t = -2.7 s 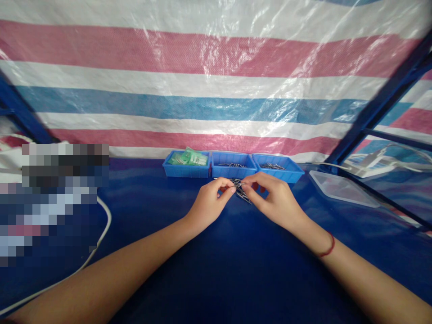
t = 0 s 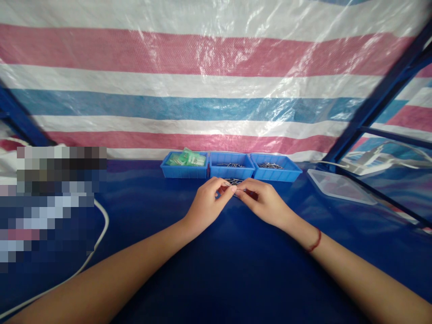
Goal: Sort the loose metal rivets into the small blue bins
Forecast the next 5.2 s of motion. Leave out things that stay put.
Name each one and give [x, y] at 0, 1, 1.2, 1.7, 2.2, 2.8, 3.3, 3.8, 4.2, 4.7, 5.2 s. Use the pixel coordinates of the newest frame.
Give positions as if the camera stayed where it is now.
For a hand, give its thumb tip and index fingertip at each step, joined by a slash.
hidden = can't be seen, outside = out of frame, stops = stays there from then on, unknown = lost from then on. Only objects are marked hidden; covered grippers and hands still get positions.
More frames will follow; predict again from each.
silver metal rivet: [236, 187] [236, 193] [234, 190] [235, 187] [236, 183] [257, 169] hidden hidden hidden hidden hidden
silver metal rivet: hidden hidden hidden hidden hidden hidden hidden [236, 188] [236, 187] [236, 181] [263, 163]
left hand: [234, 188]/[233, 191] [230, 192]/[232, 195] [232, 190]/[233, 184] [232, 186]/[233, 186] [230, 185]/[232, 185] [230, 187]/[232, 179] [222, 189]/[221, 192] [234, 190]/[235, 186] [233, 189]/[233, 188] [228, 184]/[230, 184] [232, 188]/[234, 180]
right hand: [236, 191]/[233, 197] [239, 195]/[237, 199] [236, 196]/[235, 203] [236, 193]/[236, 201] [240, 186]/[240, 189] [260, 170]/[259, 175] [274, 164]/[275, 157] [237, 192]/[232, 194] [236, 192]/[234, 196] [241, 185]/[242, 187] [267, 164]/[265, 166]

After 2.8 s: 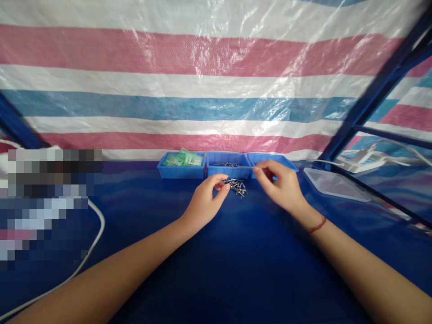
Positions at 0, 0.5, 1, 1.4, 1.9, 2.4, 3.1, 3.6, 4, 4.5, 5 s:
silver metal rivet: hidden hidden [232, 188] [232, 186] [233, 181] [260, 163] hidden hidden hidden hidden hidden
silver metal rivet: hidden hidden [232, 202] [232, 202] [232, 202] [232, 202] [232, 202] [231, 186] [231, 184] [234, 185] hidden
left hand: [227, 187]/[229, 179] [220, 189]/[219, 192] [231, 190]/[231, 185] [230, 189]/[230, 188] [225, 183]/[227, 184] [229, 188]/[231, 180] [228, 191]/[227, 194] [229, 187]/[230, 187] [228, 185]/[229, 186] [229, 187]/[230, 189] [216, 187]/[222, 180]
right hand: [256, 169]/[255, 174] [270, 163]/[271, 157] [234, 192]/[229, 194] [233, 191]/[231, 196] [238, 184]/[238, 186] [263, 164]/[261, 166] [239, 189]/[237, 188] [233, 190]/[230, 192] [234, 191]/[231, 190] [239, 189]/[238, 191] [271, 159]/[275, 155]

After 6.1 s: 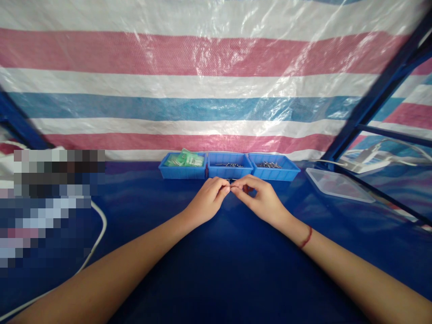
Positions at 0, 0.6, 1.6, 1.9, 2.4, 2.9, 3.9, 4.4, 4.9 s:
silver metal rivet: hidden hidden hidden [230, 188] [230, 187] [230, 187] [232, 177] hidden hidden
left hand: [229, 188]/[230, 190] [230, 187]/[231, 189] [222, 189]/[221, 192] [225, 185]/[227, 188] [225, 185]/[228, 188] [228, 189]/[228, 188] [229, 189]/[225, 185] [224, 191]/[227, 180] [224, 192]/[230, 181]
right hand: [234, 188]/[231, 189] [238, 186]/[235, 187] [260, 165]/[259, 176] [233, 192]/[230, 187] [235, 191]/[233, 190] [237, 189]/[235, 190] [235, 185]/[234, 190] [264, 162]/[257, 173] [230, 194]/[233, 184]

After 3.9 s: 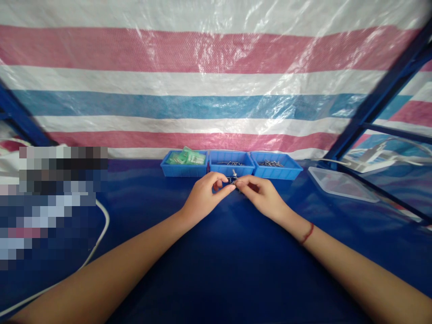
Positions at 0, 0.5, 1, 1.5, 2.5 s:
pile of loose metal rivets: [234, 183] [234, 183] [234, 189] [231, 193] [226, 201]
left hand: [231, 187]/[226, 183] [225, 189]/[229, 178] [225, 190]/[231, 180] [226, 195]/[230, 179] [218, 198]/[223, 197]
right hand: [237, 184]/[235, 188] [266, 161]/[259, 171] [232, 192]/[235, 182] [231, 201]/[228, 182] [222, 208]/[214, 197]

